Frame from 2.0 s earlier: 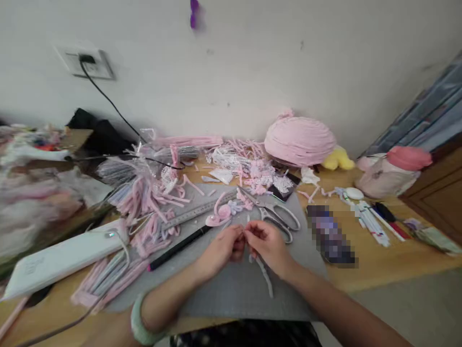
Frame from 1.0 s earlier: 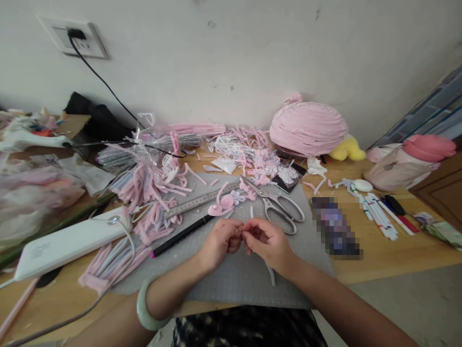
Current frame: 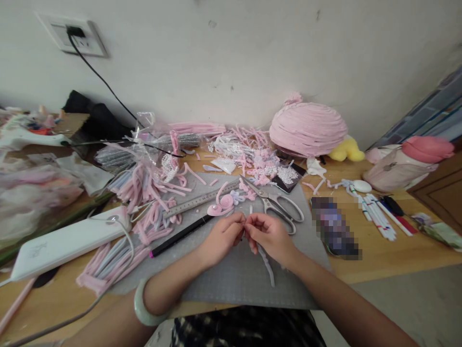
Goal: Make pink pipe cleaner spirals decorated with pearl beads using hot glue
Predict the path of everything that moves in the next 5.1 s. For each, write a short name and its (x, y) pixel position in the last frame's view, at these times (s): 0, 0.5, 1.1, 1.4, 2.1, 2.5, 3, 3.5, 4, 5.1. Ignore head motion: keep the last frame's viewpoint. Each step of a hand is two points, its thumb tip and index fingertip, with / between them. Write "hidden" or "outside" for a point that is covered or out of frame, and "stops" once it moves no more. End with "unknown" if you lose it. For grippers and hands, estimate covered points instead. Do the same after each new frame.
large metal scissors: (271, 200) (271, 200) (271, 200) (271, 200) (271, 200) (265, 200) (277, 198) (260, 196) (248, 203) (257, 189)
tiny pale pipe cleaner piece: (244, 224) (241, 227) hidden hidden hidden hidden hidden (241, 218) hidden (243, 208)
left hand: (243, 227)/(242, 235) (244, 230)/(245, 241) (246, 235)/(233, 244) (244, 240)/(229, 244) (246, 253)/(234, 253) (230, 217)/(216, 221) (221, 209)/(209, 216) (239, 222)/(223, 228) (243, 223)/(230, 231) (246, 213)/(243, 229)
right hand: (243, 227)/(246, 230) (241, 230)/(242, 232) (251, 238)/(252, 238) (248, 242)/(251, 242) (250, 253)/(256, 250) (267, 209)/(275, 203) (276, 217)/(281, 216) (245, 224)/(249, 210) (248, 229)/(248, 213) (246, 211)/(250, 204)

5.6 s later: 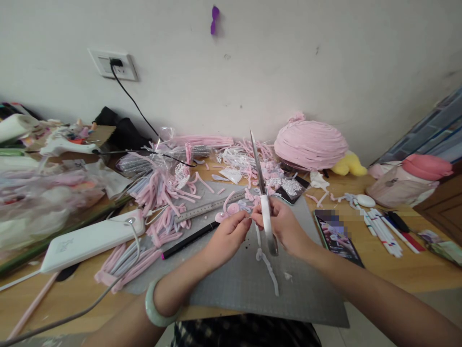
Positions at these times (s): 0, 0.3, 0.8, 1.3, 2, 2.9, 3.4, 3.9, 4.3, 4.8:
large metal scissors: (264, 197) (271, 201) (276, 222) (273, 228) (273, 229) (267, 228) stops
tiny pale pipe cleaner piece: (250, 214) (246, 213) hidden hidden hidden (233, 201) (235, 200) (237, 197) (236, 200) (236, 208)
left hand: (251, 219)/(247, 233) (248, 216)/(241, 231) (243, 213)/(229, 230) (240, 227)/(225, 234) (239, 224)/(224, 234) (240, 210)/(234, 218) (236, 197)/(236, 210) (247, 198)/(235, 213) (237, 205)/(228, 212) (235, 210)/(220, 216)
right hand: (251, 218)/(257, 212) (260, 216)/(267, 225) (268, 248)/(274, 224) (266, 254)/(274, 224) (269, 249)/(278, 231) (263, 247)/(274, 240) (264, 241)/(272, 238) (263, 245)/(271, 246) (266, 245)/(276, 237) (267, 248)/(276, 235)

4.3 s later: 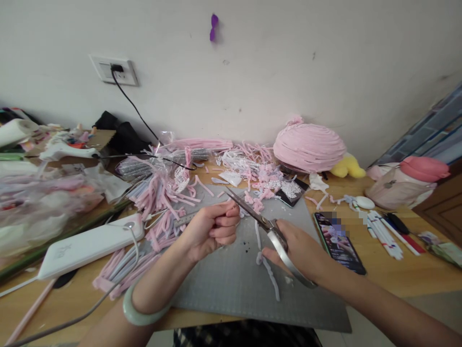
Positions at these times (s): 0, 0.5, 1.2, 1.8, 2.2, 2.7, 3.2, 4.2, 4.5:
large metal scissors: (269, 228) (268, 229) (272, 230) (278, 230) (278, 231) (280, 236) (282, 232) (279, 224) (278, 225)
left hand: (237, 208)/(228, 216) (235, 214)/(220, 220) (237, 225)/(221, 227) (243, 227)/(221, 234) (244, 229)/(223, 237) (243, 255)/(223, 248) (247, 251)/(232, 247) (250, 212)/(239, 238) (241, 219)/(243, 238)
right hand: (266, 249)/(276, 241) (267, 252)/(276, 238) (267, 253)/(275, 232) (276, 253)/(284, 231) (274, 255)/(283, 232) (284, 245)/(282, 214) (285, 240)/(286, 216) (275, 245)/(285, 226) (273, 249)/(283, 228)

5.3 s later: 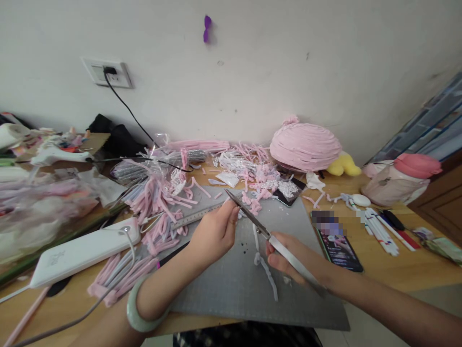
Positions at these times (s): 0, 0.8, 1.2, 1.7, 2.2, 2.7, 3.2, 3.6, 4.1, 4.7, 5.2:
large metal scissors: (268, 236) (273, 226) (275, 220) (273, 223) (274, 226) (274, 229) (273, 232) (273, 233) (273, 228) (274, 228) (270, 230)
left hand: (236, 211)/(234, 224) (240, 210)/(229, 219) (240, 216)/(226, 224) (241, 215)/(223, 226) (240, 218)/(224, 228) (244, 221)/(228, 228) (246, 213)/(240, 232) (244, 207)/(237, 227) (243, 221)/(226, 229) (246, 221)/(228, 231) (242, 209)/(238, 230)
right hand: (264, 259)/(274, 259) (270, 257)/(272, 233) (275, 253)/(279, 222) (272, 257)/(277, 225) (274, 261)/(277, 227) (273, 257)/(278, 235) (274, 261)/(276, 248) (271, 261)/(276, 249) (270, 265)/(270, 223) (272, 262)/(270, 225) (268, 261)/(270, 242)

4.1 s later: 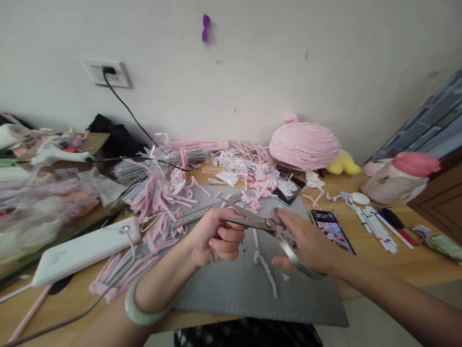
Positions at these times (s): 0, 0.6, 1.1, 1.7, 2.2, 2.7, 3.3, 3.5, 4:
large metal scissors: (271, 226) (273, 226) (269, 228) (277, 211) (272, 210) stops
tiny pale pipe cleaner piece: hidden hidden (234, 205) (236, 200) (250, 215) (248, 218) (251, 223) (251, 224) (253, 227)
left hand: (242, 219)/(225, 227) (245, 219)/(227, 229) (241, 208)/(237, 228) (235, 197)/(238, 211) (253, 219)/(253, 225) (246, 215)/(247, 222) (247, 218)/(246, 230) (248, 219)/(247, 231) (247, 225)/(249, 233)
right hand: (268, 262)/(269, 221) (270, 259)/(269, 223) (267, 259)/(269, 240) (272, 223)/(277, 219) (255, 213)/(255, 223) (249, 217)/(252, 228) (258, 226)/(262, 235) (258, 226)/(266, 236) (260, 231)/(270, 240)

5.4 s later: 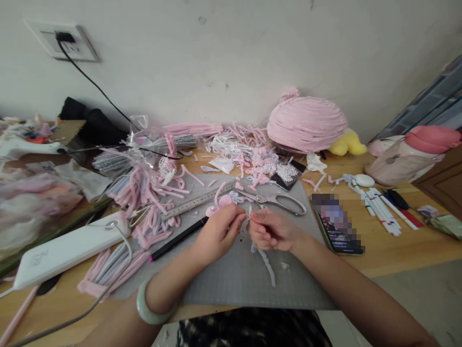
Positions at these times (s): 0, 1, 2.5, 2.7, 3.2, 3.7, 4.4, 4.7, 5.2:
tiny pale pipe cleaner piece: (248, 215) (240, 195) (221, 201) (225, 200) (228, 202) (225, 195) (227, 197) (227, 199) hidden
pink pipe cleaner spiral ornament: (222, 202) (222, 202) (211, 201) (215, 201) (220, 203) (220, 202) (221, 202) (221, 202) (221, 195)
left hand: (244, 216)/(244, 225) (224, 198)/(227, 196) (220, 200)/(218, 196) (224, 200)/(221, 195) (227, 201)/(227, 198) (226, 194)/(222, 194) (226, 196)/(222, 193) (226, 196)/(221, 195) (228, 195)/(229, 196)
right hand: (251, 211)/(263, 232) (240, 199)/(245, 211) (222, 207)/(221, 210) (227, 206)/(228, 213) (228, 208)/(237, 218) (226, 195)/(226, 202) stops

